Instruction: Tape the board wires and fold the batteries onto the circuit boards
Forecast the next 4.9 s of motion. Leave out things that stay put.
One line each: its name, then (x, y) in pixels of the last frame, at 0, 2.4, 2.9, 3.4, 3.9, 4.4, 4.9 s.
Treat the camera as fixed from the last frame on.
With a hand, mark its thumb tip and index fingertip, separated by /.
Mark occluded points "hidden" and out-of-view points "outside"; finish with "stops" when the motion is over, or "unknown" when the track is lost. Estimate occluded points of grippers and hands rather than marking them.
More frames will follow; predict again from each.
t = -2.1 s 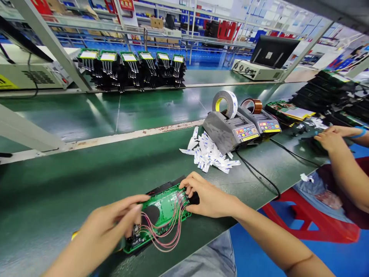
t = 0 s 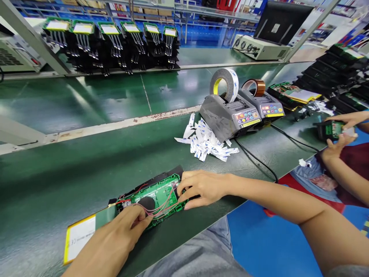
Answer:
green circuit board in black housing with red wires: (153, 202) hidden hidden hidden (147, 208) (145, 208) (149, 207)
strip of black double-sided tape with white backing: hidden (247, 134) (226, 156) (190, 192) (165, 211) (162, 208) (159, 204)
right hand: (184, 212)/(180, 206) (252, 127)/(247, 137) (256, 116)/(268, 98) (190, 191)/(194, 187) (160, 211)/(162, 203) (159, 200)/(162, 198) (152, 193)/(146, 172)

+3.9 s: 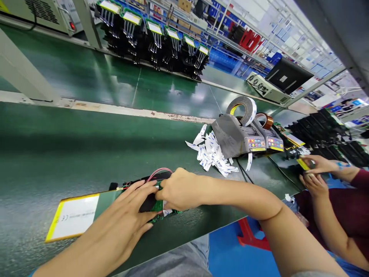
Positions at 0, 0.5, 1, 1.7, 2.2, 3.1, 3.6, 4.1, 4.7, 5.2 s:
strip of black double-sided tape with white backing: (167, 209) (166, 205) (165, 200) stops
left hand: (149, 219)/(162, 212) (152, 218)/(159, 216) (149, 218)/(159, 216) (152, 217)/(162, 216) (151, 217)/(156, 220) (150, 218)/(156, 220) (149, 219)/(157, 217) (150, 219)/(161, 218) (150, 219)/(158, 218) (149, 219)/(158, 218)
right hand: (163, 207)/(164, 200) (164, 196)/(166, 196) (159, 187)/(160, 165) (161, 186)/(162, 191) (159, 188)/(164, 190) (158, 187)/(161, 186) (158, 185)/(160, 186) (156, 186)/(155, 189) (158, 190)/(160, 193) (163, 188)/(165, 189)

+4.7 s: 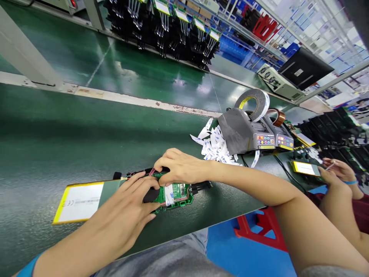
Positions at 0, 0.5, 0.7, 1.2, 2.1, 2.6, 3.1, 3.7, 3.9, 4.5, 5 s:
left hand: (153, 210)/(161, 209) (152, 210)/(160, 209) (152, 208)/(162, 207) (154, 209)/(161, 208) (152, 211)/(163, 205) (170, 169)/(163, 173) (133, 183)/(156, 177) (141, 181)/(161, 178) (141, 181)/(163, 177) (140, 181)/(162, 179) (135, 181)/(158, 181)
right hand: (161, 182)/(163, 184) (166, 180)/(168, 181) (166, 183)/(165, 181) (168, 179)/(169, 180) (220, 151)/(218, 151) (180, 182)/(176, 170) (183, 174)/(176, 168) (185, 174)/(178, 170) (185, 174)/(178, 170) (184, 173)/(179, 168) (181, 176)/(176, 171)

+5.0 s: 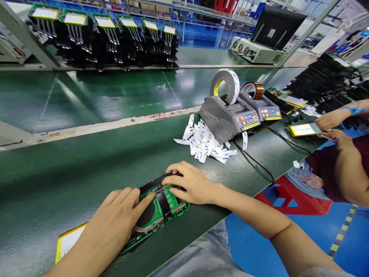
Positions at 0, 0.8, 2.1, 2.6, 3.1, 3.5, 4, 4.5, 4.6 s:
green circuit board in black housing with red wires: (153, 211) (153, 210) (147, 215) (147, 216) (142, 220) (150, 213) (153, 215) stops
flat silver battery with yellow edges: (72, 241) (72, 241) (81, 252) (94, 248) (112, 241) (119, 245) (157, 216) (160, 211) (162, 210)
left hand: (125, 209)/(152, 199) (130, 210)/(156, 197) (108, 245)/(103, 208) unknown
right hand: (170, 188)/(164, 184) (176, 182)/(169, 181) (162, 225)/(159, 194) (158, 230)/(159, 195) outside/(107, 203) (123, 272)/(126, 192) (170, 236)/(170, 184) (169, 231)/(170, 182) (169, 230)/(171, 182)

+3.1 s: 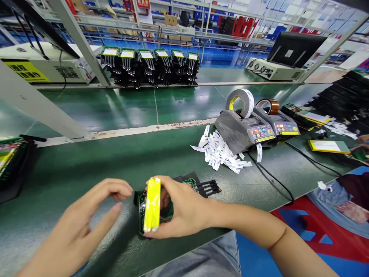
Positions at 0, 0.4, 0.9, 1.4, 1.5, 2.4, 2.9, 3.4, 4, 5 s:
flat silver battery with yellow edges: (153, 205) (165, 202) (184, 197) (184, 195) (185, 195) (186, 193) (186, 194) (186, 195) (184, 195) (184, 199)
left hand: (124, 205)/(130, 194) (152, 200)/(157, 204) (156, 194)/(154, 202) (153, 193)/(155, 195) (152, 200)/(158, 198) (151, 211)/(153, 212) (156, 212)/(159, 216) (155, 218)/(156, 194) (154, 215)/(153, 199) (158, 196)/(152, 204)
right hand: (141, 243)/(144, 184) (153, 237)/(161, 176) (187, 222)/(189, 179) (186, 219)/(189, 178) (186, 218)/(189, 178) (189, 215)/(189, 177) (190, 219)/(190, 178) (191, 222)/(194, 181) (188, 224)/(189, 182) (184, 213)/(178, 192)

